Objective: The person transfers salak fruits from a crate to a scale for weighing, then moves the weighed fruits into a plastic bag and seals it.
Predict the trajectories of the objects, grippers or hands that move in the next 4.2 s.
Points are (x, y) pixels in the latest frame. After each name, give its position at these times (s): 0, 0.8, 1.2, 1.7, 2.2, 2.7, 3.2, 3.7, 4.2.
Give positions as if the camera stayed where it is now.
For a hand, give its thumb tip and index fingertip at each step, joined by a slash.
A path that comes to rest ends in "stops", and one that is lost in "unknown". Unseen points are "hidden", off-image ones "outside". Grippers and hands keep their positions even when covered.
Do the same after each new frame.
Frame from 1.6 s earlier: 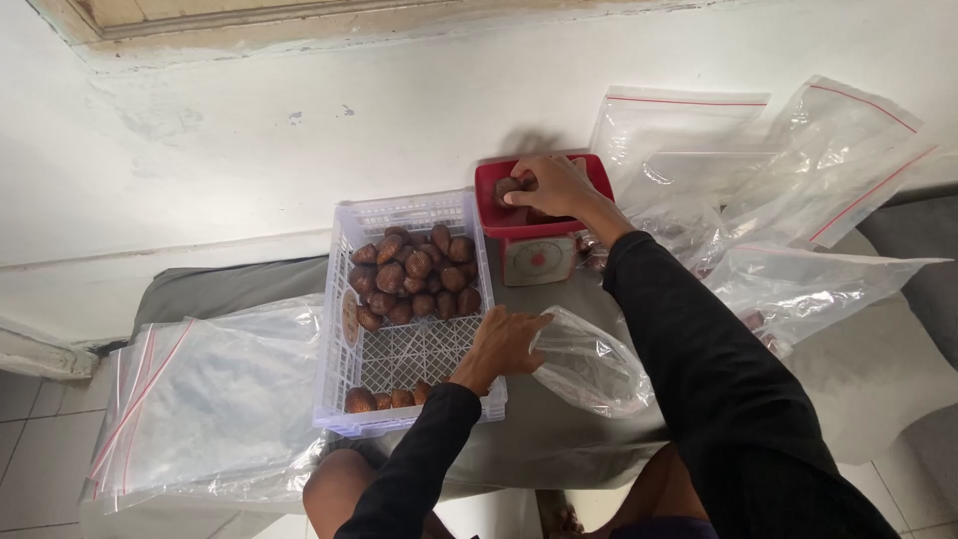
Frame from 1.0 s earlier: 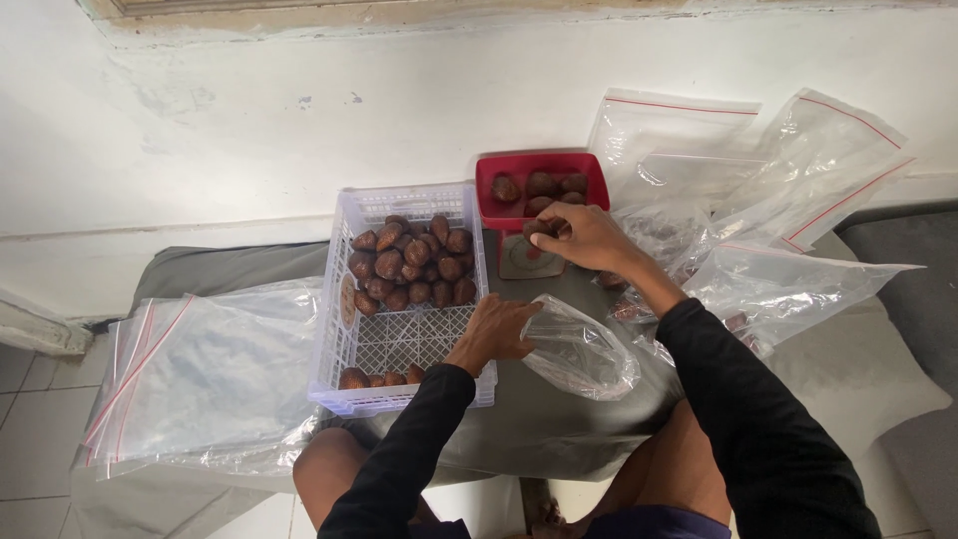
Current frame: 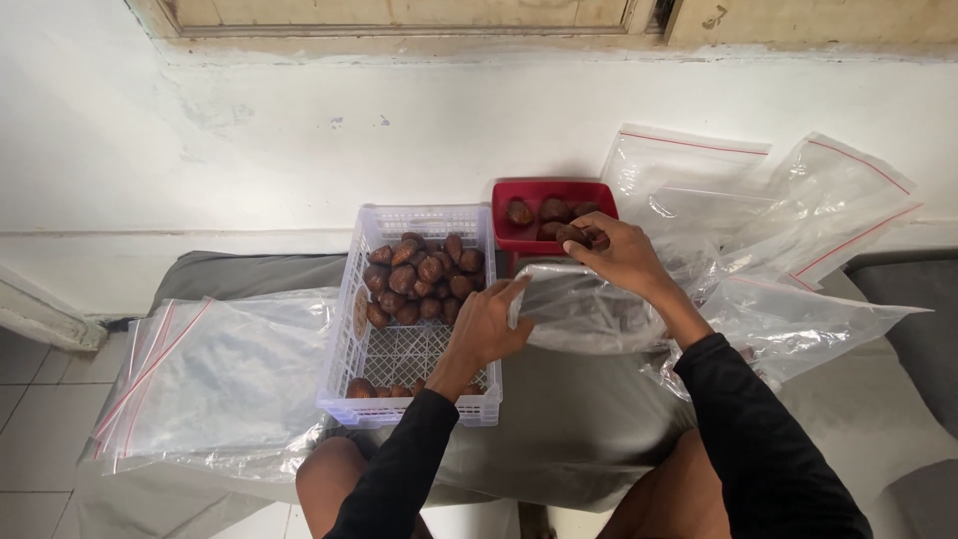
clear plastic zip bag: (587, 310) (578, 344) (587, 365) stops
brown salak fruit: (570, 237) (563, 330) (543, 345) (541, 355) stops
brown salak fruit: (584, 226) (584, 226) (584, 226) (584, 226) (584, 226) (582, 227) (596, 223) (565, 348) (560, 350)
left hand: (523, 323)/(532, 279) (531, 346)/(537, 309) (531, 355)/(542, 320) stops
right hand: (566, 244)/(572, 227) (560, 340)/(564, 327) (536, 358)/(542, 337) (565, 329)/(565, 323) (578, 231)/(593, 219) (581, 232)/(595, 221) (590, 235)/(608, 210) (563, 358)/(571, 340) (566, 365)/(571, 351)

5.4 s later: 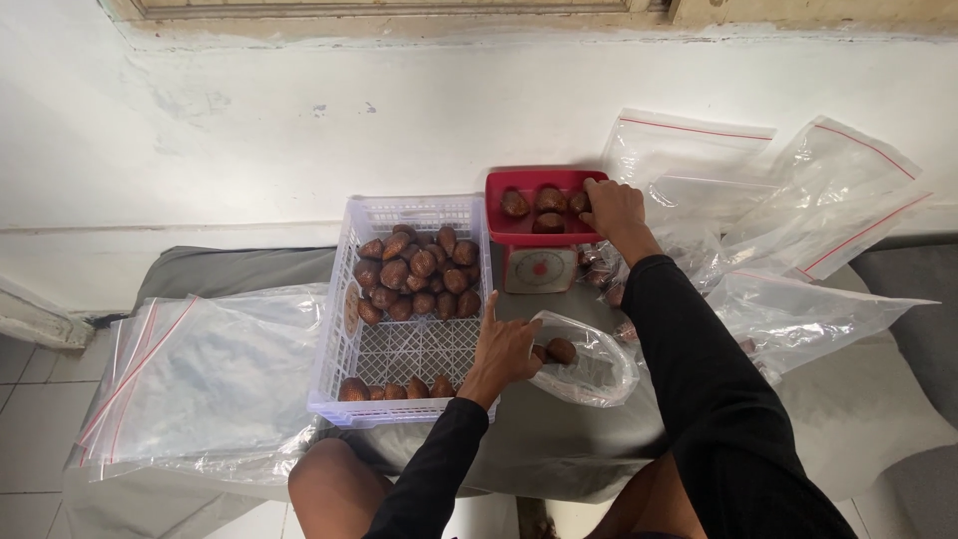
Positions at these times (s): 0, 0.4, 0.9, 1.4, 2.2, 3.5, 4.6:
brown salak fruit: (579, 201) (596, 191) (589, 351) stops
brown salak fruit: (548, 223) (548, 223) (548, 223) (548, 223) (549, 222) (598, 362) (605, 367)
left hand: (529, 358)/(538, 326) (527, 356)/(536, 324) (530, 354)/(538, 323) (530, 344)/(539, 324) (487, 315)/(489, 289) (469, 330)/(462, 336) (466, 328)/(459, 336)
right hand: (586, 217)/(590, 193) (591, 209)/(613, 188) (580, 365)/(603, 348) (589, 363)/(594, 349) (542, 219)/(561, 209) (585, 372)/(613, 357) (557, 213)/(557, 185)

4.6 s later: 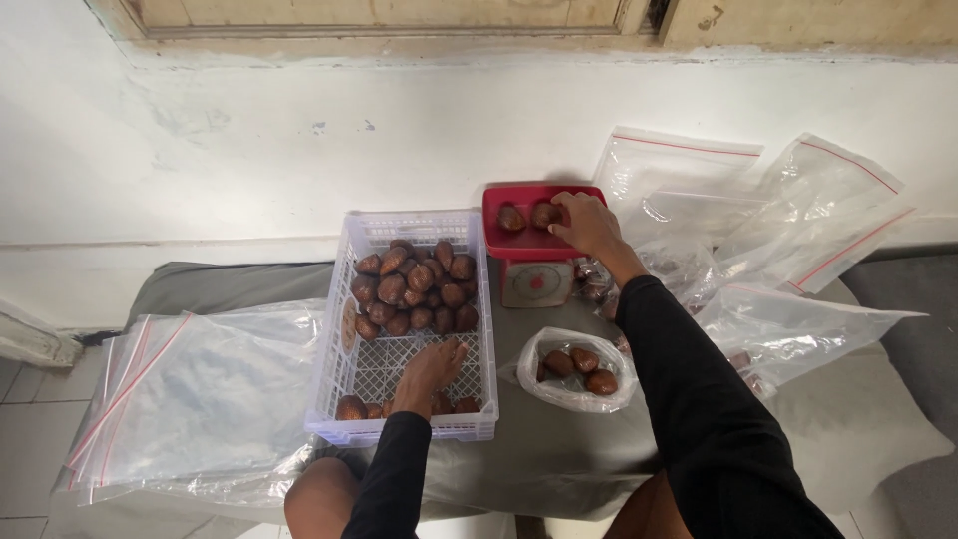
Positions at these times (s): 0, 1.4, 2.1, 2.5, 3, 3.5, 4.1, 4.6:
brown salak fruit: (545, 216) (574, 374) (578, 383) stops
brown salak fruit: (510, 219) (510, 219) (510, 219) (511, 215) (520, 205) (567, 331) (552, 376) (556, 381)
right hand: (553, 228)/(553, 200) (571, 388)/(579, 362) (558, 255)/(566, 243) (510, 231)/(512, 202) (511, 223)/(519, 196) (566, 346)/(565, 327) (556, 396)/(551, 364) (575, 378)/(578, 373)

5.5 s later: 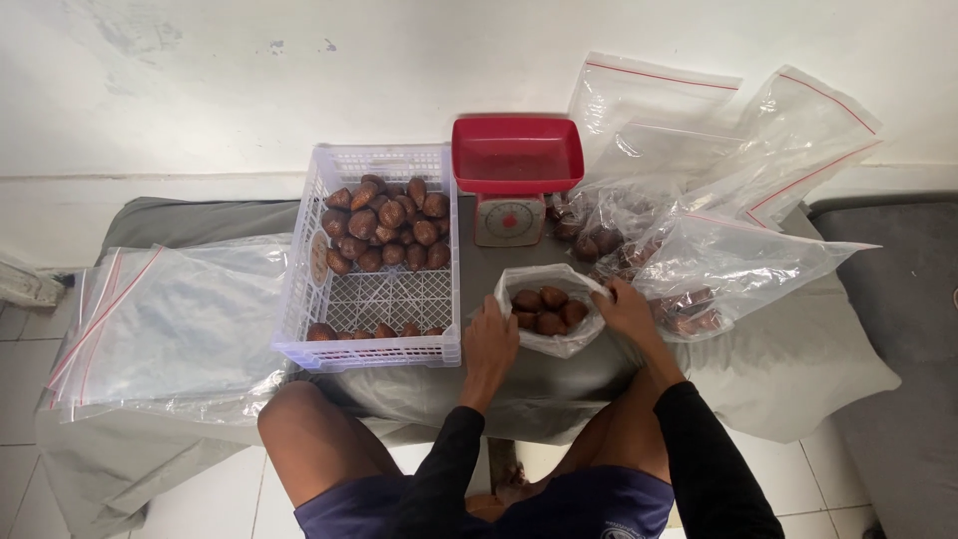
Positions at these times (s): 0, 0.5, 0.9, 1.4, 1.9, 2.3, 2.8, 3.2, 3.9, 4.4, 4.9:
clear plastic zip bag: (549, 310) (553, 324) (541, 326) (546, 334) (555, 330) (555, 316) (543, 324) (539, 316) (538, 321) (546, 324) (547, 312)
brown salak fruit: (527, 299) (530, 323) (519, 326) (522, 332) hidden hidden hidden hidden hidden hidden hidden
brown salak fruit: (554, 296) (556, 317) (543, 316) (547, 321) hidden hidden hidden (534, 310) (534, 312) hidden hidden
brown salak fruit: (551, 322) (557, 338) (550, 338) (552, 344) hidden hidden hidden (543, 336) (544, 338) hidden hidden
brown salak fruit: (525, 319) (528, 342) (519, 345) (523, 352) hidden hidden hidden (510, 345) (512, 347) hidden hidden
left hand: (508, 316)/(498, 314) (499, 329)/(498, 343) (490, 346)/(487, 346) (503, 351)/(490, 358) (488, 367)/(484, 367) (492, 363)/(480, 357) (493, 361)/(481, 359) (496, 357)/(490, 343) (502, 350)/(491, 356) (488, 367)/(483, 370) (475, 350)/(466, 340)
right hand: (592, 294)/(603, 294) (583, 298)/(593, 302) (589, 294)/(581, 292) (586, 310)/(599, 305) (619, 286)/(621, 282) (615, 270)/(611, 259) (592, 276)/(595, 280) (586, 278)/(586, 281) (590, 285)/(591, 281) (604, 279)/(620, 271) (612, 270)/(608, 260)

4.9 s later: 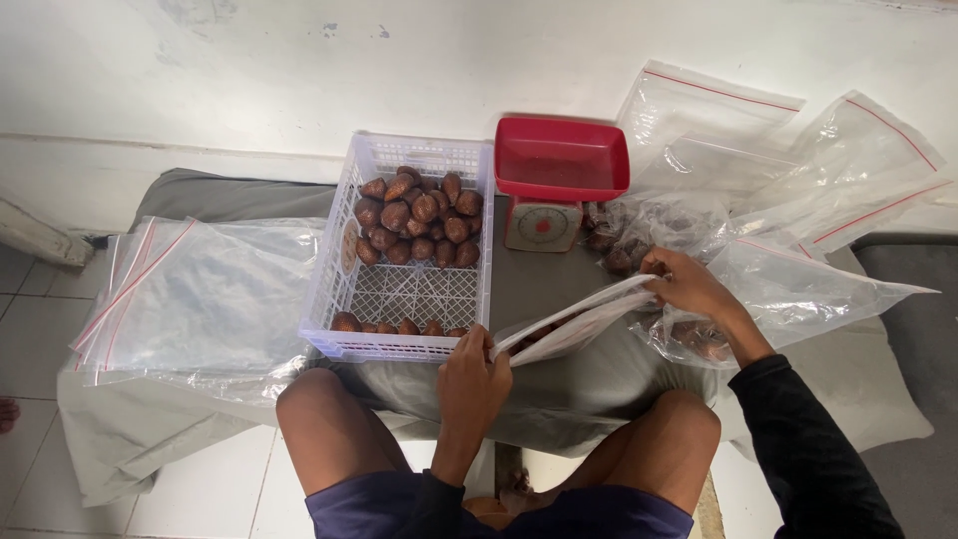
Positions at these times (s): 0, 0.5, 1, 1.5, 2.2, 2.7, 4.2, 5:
clear plastic zip bag: (576, 323) (573, 327) (574, 313) (578, 325) (582, 322) (581, 307) (586, 301) (584, 300)
left hand: (500, 356)/(492, 345) (520, 348)/(513, 347) (518, 347)/(511, 338) (520, 351)/(503, 351) (497, 339)/(493, 344) (497, 323)/(491, 313) (526, 316)/(515, 314) (498, 307)/(497, 302)
right hand: (647, 287)/(642, 276) (632, 298)/(633, 296) (656, 287)/(638, 273) (643, 295)/(655, 292) (664, 279)/(677, 279) (671, 269)/(666, 262) (667, 267)/(672, 266) (681, 260)/(700, 261)

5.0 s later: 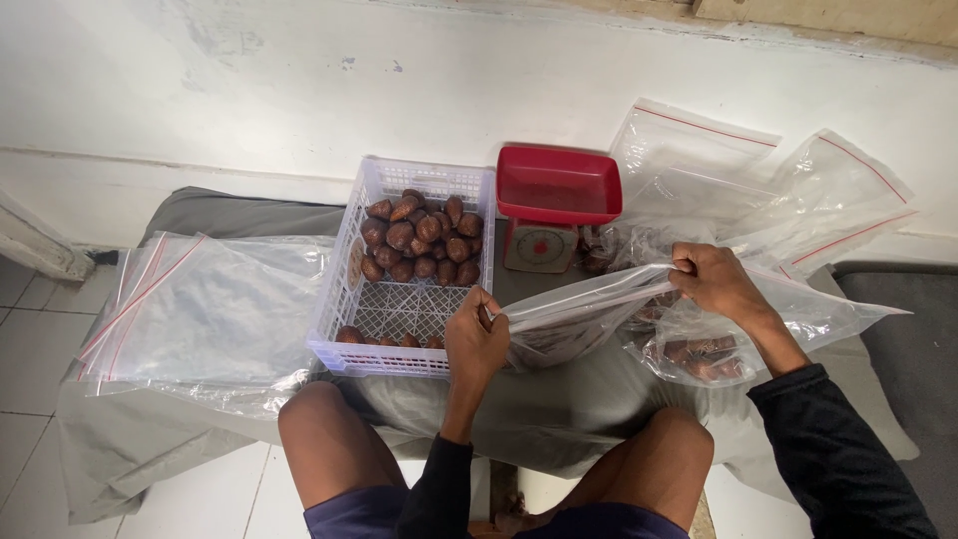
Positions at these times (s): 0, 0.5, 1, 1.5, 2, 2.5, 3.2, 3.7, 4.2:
clear plastic zip bag: (578, 316) (578, 304) (574, 306) (578, 301) (574, 303) (573, 305) (568, 295) stops
left hand: (496, 321)/(495, 316) (491, 295)/(496, 287) (506, 310)/(498, 310) (507, 299)/(509, 297) (514, 296)/(504, 295) (490, 291)/(492, 283) (487, 272)/(486, 273) (493, 271)/(493, 270) (484, 288)/(490, 276)
right hand: (668, 280)/(686, 281) (679, 257)/(665, 246) (650, 270)/(654, 273) (667, 256)/(655, 260) (653, 275)/(662, 273) (677, 260)/(692, 260) (662, 246)/(663, 241) (682, 236)/(661, 244) (676, 247)/(671, 250)

